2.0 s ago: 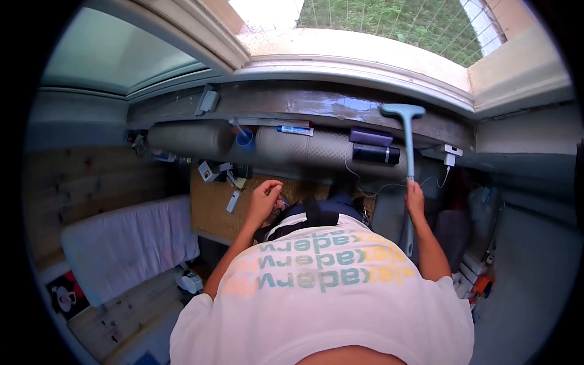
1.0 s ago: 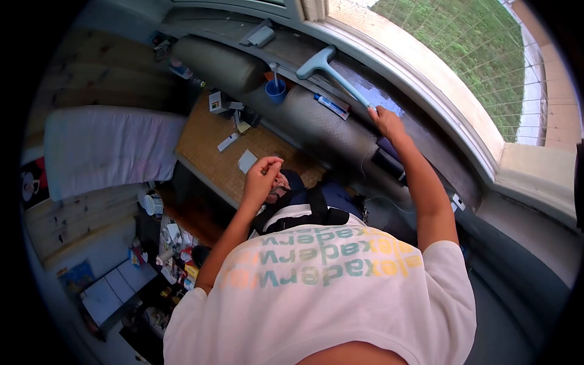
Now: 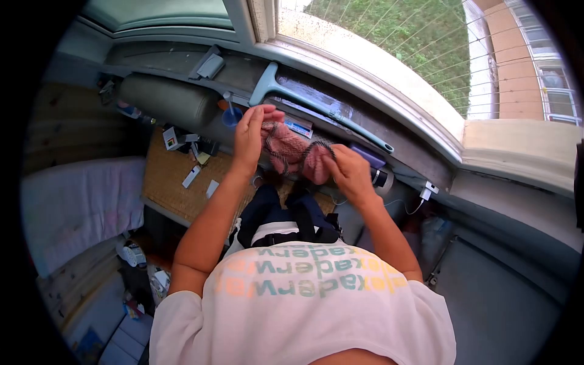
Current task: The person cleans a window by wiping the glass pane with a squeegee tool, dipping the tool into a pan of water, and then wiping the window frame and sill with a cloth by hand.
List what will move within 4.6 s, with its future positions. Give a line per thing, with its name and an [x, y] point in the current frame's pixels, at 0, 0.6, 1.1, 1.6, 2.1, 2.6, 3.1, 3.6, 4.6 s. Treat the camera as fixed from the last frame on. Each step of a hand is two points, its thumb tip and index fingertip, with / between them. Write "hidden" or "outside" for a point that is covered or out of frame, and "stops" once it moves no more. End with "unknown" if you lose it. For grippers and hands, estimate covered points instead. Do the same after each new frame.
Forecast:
pink cloth with dark trim: [294, 151] [335, 157] [313, 104] hidden hidden hidden [285, 53] outside hidden
left hand: [259, 107]/[274, 109] [306, 155]/[307, 156] [319, 173]/[326, 151] [264, 159]/[259, 138] [242, 181]/[239, 170] [245, 178]/[244, 171] [250, 190]/[250, 185] unknown
right hand: [329, 160]/[325, 151] [384, 125]/[371, 126] [344, 101]/[312, 96] unknown

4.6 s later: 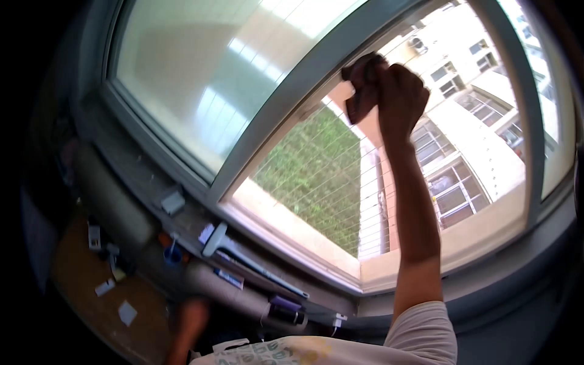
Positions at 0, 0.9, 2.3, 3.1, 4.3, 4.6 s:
pink cloth with dark trim: [363, 84] [437, 17] [491, 41] [517, 174] [471, 262] [432, 273]
left hand: [203, 312]/[202, 308] [183, 303]/[181, 299] [184, 183]/[184, 168] [341, 70]/[342, 43] [336, 66]/[329, 39] [331, 63]/[323, 38]
right hand: [381, 81]/[382, 76] [425, 32]/[438, 24] [502, 60]/[503, 52] [507, 156]/[516, 148] [470, 256]/[476, 255] [440, 270]/[441, 266]

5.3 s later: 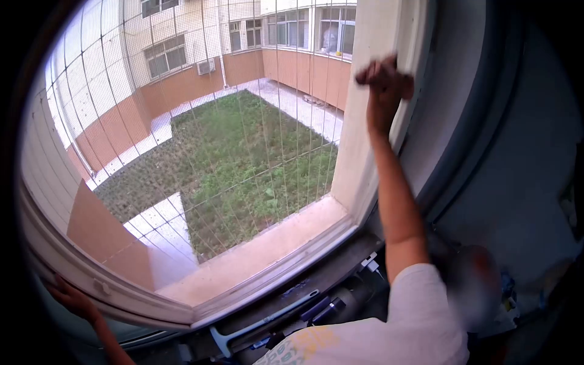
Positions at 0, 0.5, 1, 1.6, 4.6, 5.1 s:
pink cloth with dark trim: [388, 78] [334, 85] [330, 56] [180, 87] hidden hidden
right hand: [376, 72]/[384, 59] [340, 53]/[341, 45] [338, 38]/[347, 36] [165, 74]/[164, 35] unknown

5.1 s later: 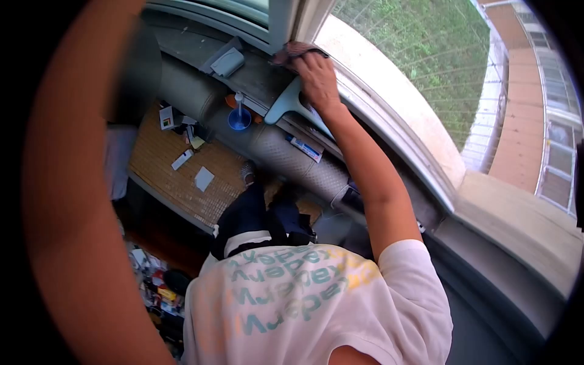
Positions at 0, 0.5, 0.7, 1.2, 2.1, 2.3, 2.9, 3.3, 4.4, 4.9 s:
pink cloth with dark trim: hidden [402, 146] [436, 184] [367, 109] [451, 211] [432, 192] [510, 221] [481, 224] [472, 223] hidden

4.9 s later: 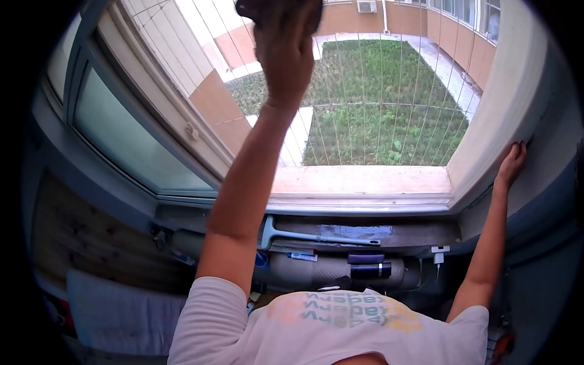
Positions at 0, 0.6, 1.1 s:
pink cloth with dark trim: [276, 11] outside [376, 162]
left hand: [304, 35]/[307, 14] [266, 15]/outside [367, 169]/[382, 169]
right hand: [517, 143]/[521, 142] [504, 141]/[517, 146] [503, 141]/[515, 143]

